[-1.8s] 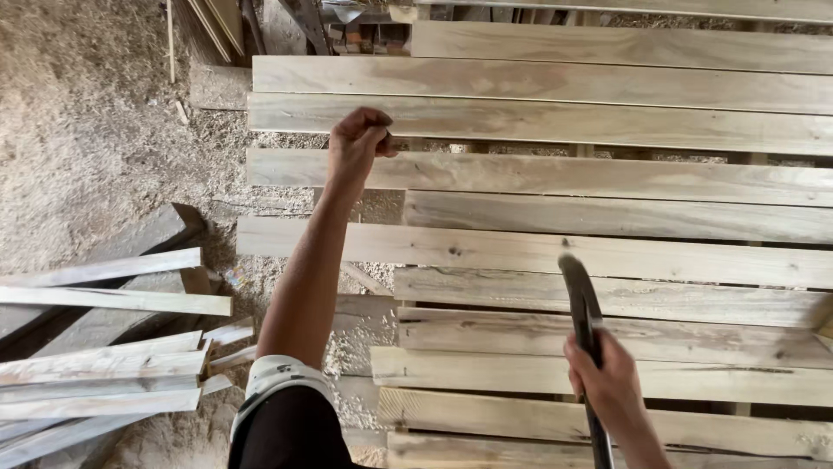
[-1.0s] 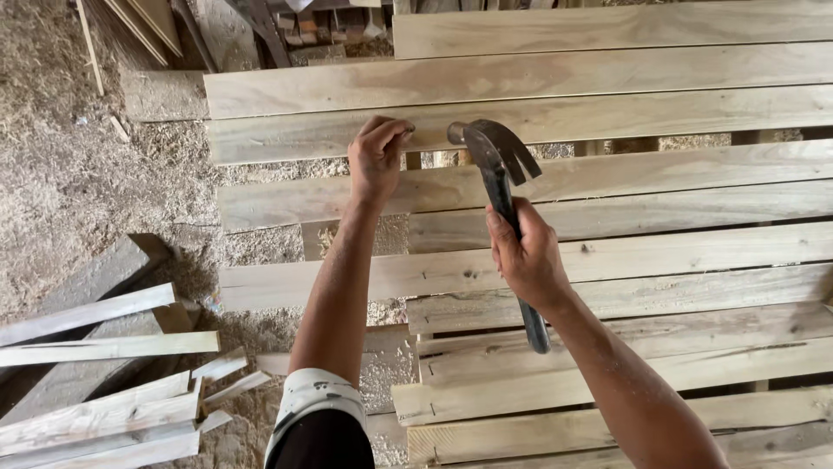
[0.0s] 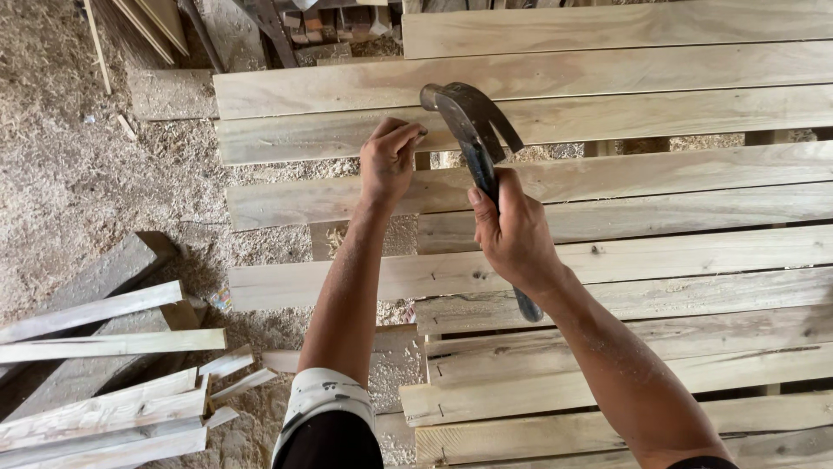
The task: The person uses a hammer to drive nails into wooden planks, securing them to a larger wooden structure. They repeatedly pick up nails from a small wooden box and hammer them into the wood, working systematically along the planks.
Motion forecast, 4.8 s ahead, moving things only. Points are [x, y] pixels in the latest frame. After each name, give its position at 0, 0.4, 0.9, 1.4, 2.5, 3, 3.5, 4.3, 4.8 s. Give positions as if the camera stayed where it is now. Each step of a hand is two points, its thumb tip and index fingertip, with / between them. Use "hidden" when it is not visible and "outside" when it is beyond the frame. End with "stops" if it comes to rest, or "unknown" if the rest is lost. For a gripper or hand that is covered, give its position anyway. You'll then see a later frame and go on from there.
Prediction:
claw hammer with black handle: [487, 185] [489, 188] [486, 186] [590, 303] [702, 457] [678, 427] [653, 382] [534, 195] [510, 147]
small steel nail: hidden hidden hidden hidden hidden outside [491, 120] [425, 77] [425, 72]
left hand: [416, 133]/[421, 128] [415, 130]/[422, 124] [413, 130]/[420, 124] [401, 133]/[408, 124] outside outside [494, 130]/[498, 124] [419, 74]/[423, 71] [418, 75]/[423, 71]
right hand: [476, 196]/[480, 193] [479, 198]/[488, 195] [470, 193]/[483, 183] [572, 308]/[577, 303] [683, 433]/[690, 418] [662, 417]/[671, 402] [642, 394]/[649, 380] [514, 194]/[514, 196] [491, 138]/[496, 153]

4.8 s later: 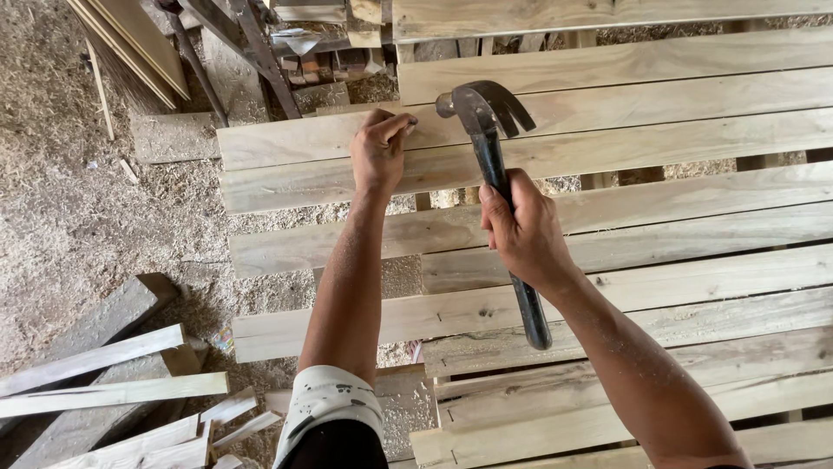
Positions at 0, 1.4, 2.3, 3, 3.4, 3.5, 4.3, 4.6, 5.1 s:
claw hammer with black handle: [501, 198] [565, 272] [709, 437] [693, 432] [685, 429] [682, 428] [657, 375] [599, 307] [525, 157]
small steel nail: hidden hidden hidden hidden outside outside [389, 97] [414, 83] [413, 85]
left hand: [406, 125]/[411, 121] [393, 130]/[400, 129] outside outside outside outside [391, 98]/[394, 89] [411, 81]/[411, 74] [410, 85]/[412, 79]
right hand: [482, 191]/[488, 203] [553, 276]/[551, 284] [667, 441]/[664, 440] [580, 429]/[575, 426] [618, 439]/[616, 428] [646, 432]/[652, 424] [643, 377]/[638, 387] [592, 299]/[580, 307] [510, 159]/[513, 169]

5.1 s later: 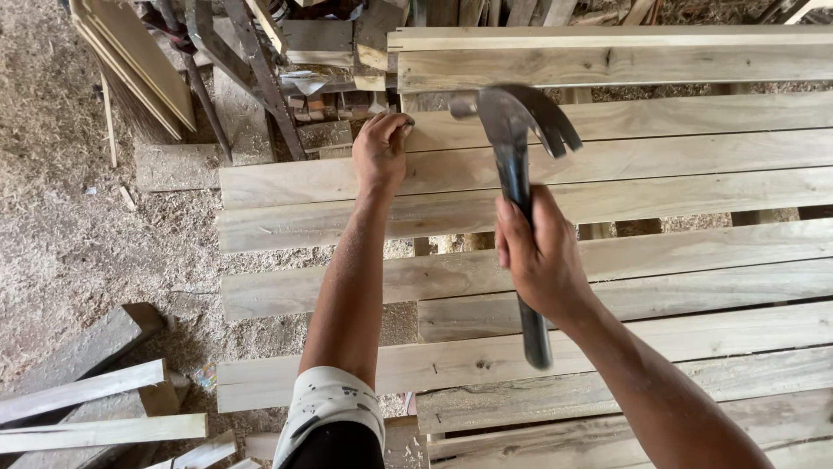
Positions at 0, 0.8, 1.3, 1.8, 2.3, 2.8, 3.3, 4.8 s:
claw hammer with black handle: [518, 208] [466, 163] [465, 192] [511, 233] outside outside outside outside
left hand: [405, 125]/[408, 120] [402, 121]/[408, 118] [406, 125]/[409, 122] [400, 132]/[404, 127] [319, 335]/[328, 332] outside outside outside
right hand: [503, 208]/[506, 217] [447, 159]/[459, 165] [445, 173]/[458, 181] [495, 238]/[508, 237] outside outside outside outside

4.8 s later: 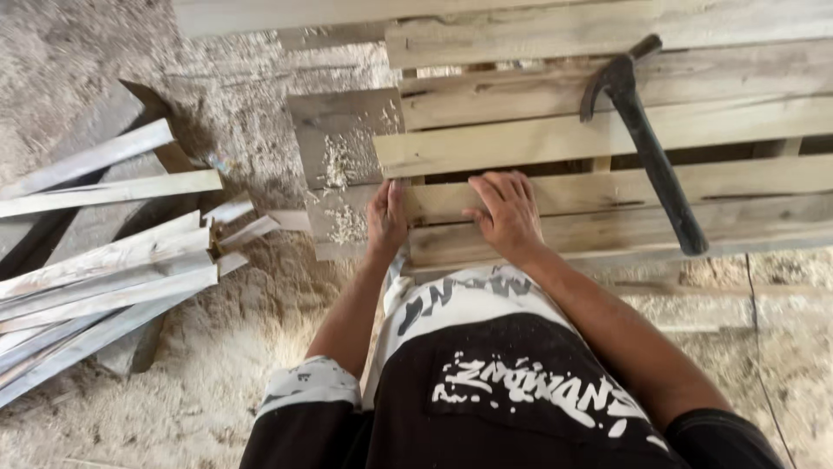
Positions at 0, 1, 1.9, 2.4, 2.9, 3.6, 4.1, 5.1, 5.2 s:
claw hammer with black handle: [649, 150] [599, 138] [545, 235] [520, 251] [508, 249] [483, 259] [474, 252] [516, 283] [529, 285]
tan wooden plank with dark streaks: [618, 189] [689, 176] [663, 185] [620, 183] [617, 183] [615, 185] [607, 192] [602, 188] [602, 184]
left hand: [393, 185]/[401, 174] [384, 185]/[394, 194] [398, 181]/[402, 196] [396, 176]/[410, 173] [398, 175]/[408, 178] [398, 177]/[409, 175] stops
right hand: [464, 213]/[473, 182] [598, 154]/[616, 150] [538, 254]/[542, 247] [501, 254]/[500, 249] [494, 258]/[494, 245] [475, 266]/[483, 258] [470, 261]/[478, 253] [492, 298]/[490, 283] [499, 300]/[495, 284]

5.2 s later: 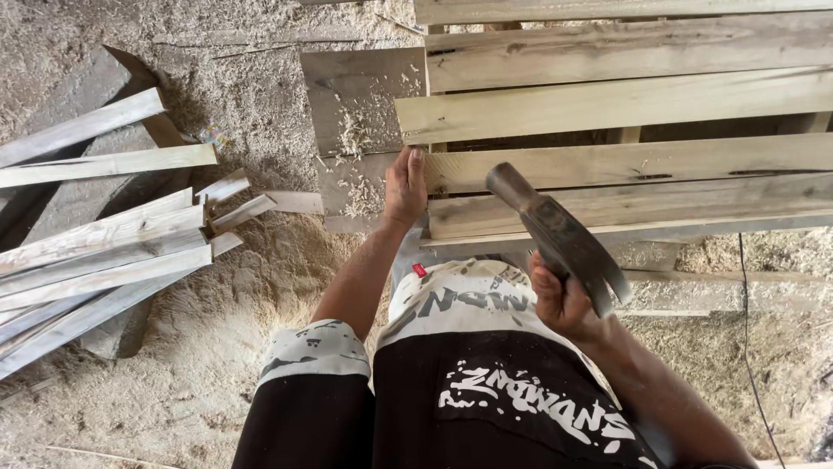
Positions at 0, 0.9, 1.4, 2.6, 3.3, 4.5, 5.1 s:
claw hammer with black handle: [566, 261] [590, 229] [588, 246] [589, 231] [555, 227] [505, 229] [503, 227]
tan wooden plank with dark streaks: [627, 163] [639, 159] [643, 159] [650, 155] [638, 158] stops
right hand: [532, 276]/[528, 260] [571, 243]/[563, 241] [558, 237]/[562, 241] [559, 235]/[566, 233] [541, 237]/[544, 230] [501, 234]/[515, 220] [501, 231]/[513, 221]

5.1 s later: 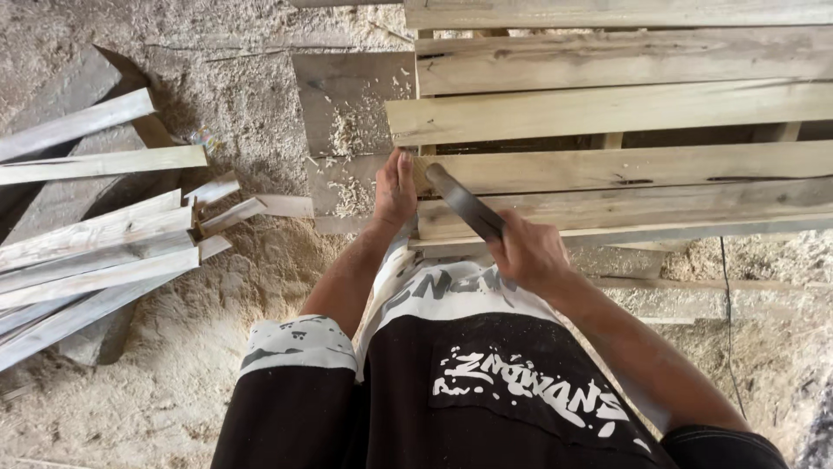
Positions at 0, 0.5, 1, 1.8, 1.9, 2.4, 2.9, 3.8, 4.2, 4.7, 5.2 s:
claw hammer with black handle: [492, 228] [483, 213] [498, 225] [554, 224] [556, 223] [563, 220] [568, 209] [564, 205] [560, 204] [558, 204] [570, 200]
pale yellowish wooden plank: [608, 109] [608, 109] [608, 109] [608, 109] [608, 109] [650, 98] [634, 106] [631, 101] [620, 102] [616, 104] [629, 106]
left hand: [407, 152]/[418, 148] [409, 151]/[419, 149] [410, 157]/[415, 151] [404, 149]/[411, 150] [400, 148]/[406, 144] [380, 107]/[387, 109] [396, 104]/[398, 120] [391, 109]/[404, 129] stops
right hand: [489, 231]/[502, 222] [481, 231]/[493, 222] [487, 228]/[497, 221] [544, 222]/[540, 229] [549, 218]/[543, 227] [553, 209]/[548, 222] [559, 205]/[552, 218] [550, 208]/[546, 219] [546, 207]/[544, 219] [545, 208]/[543, 218] [556, 207]/[549, 215]

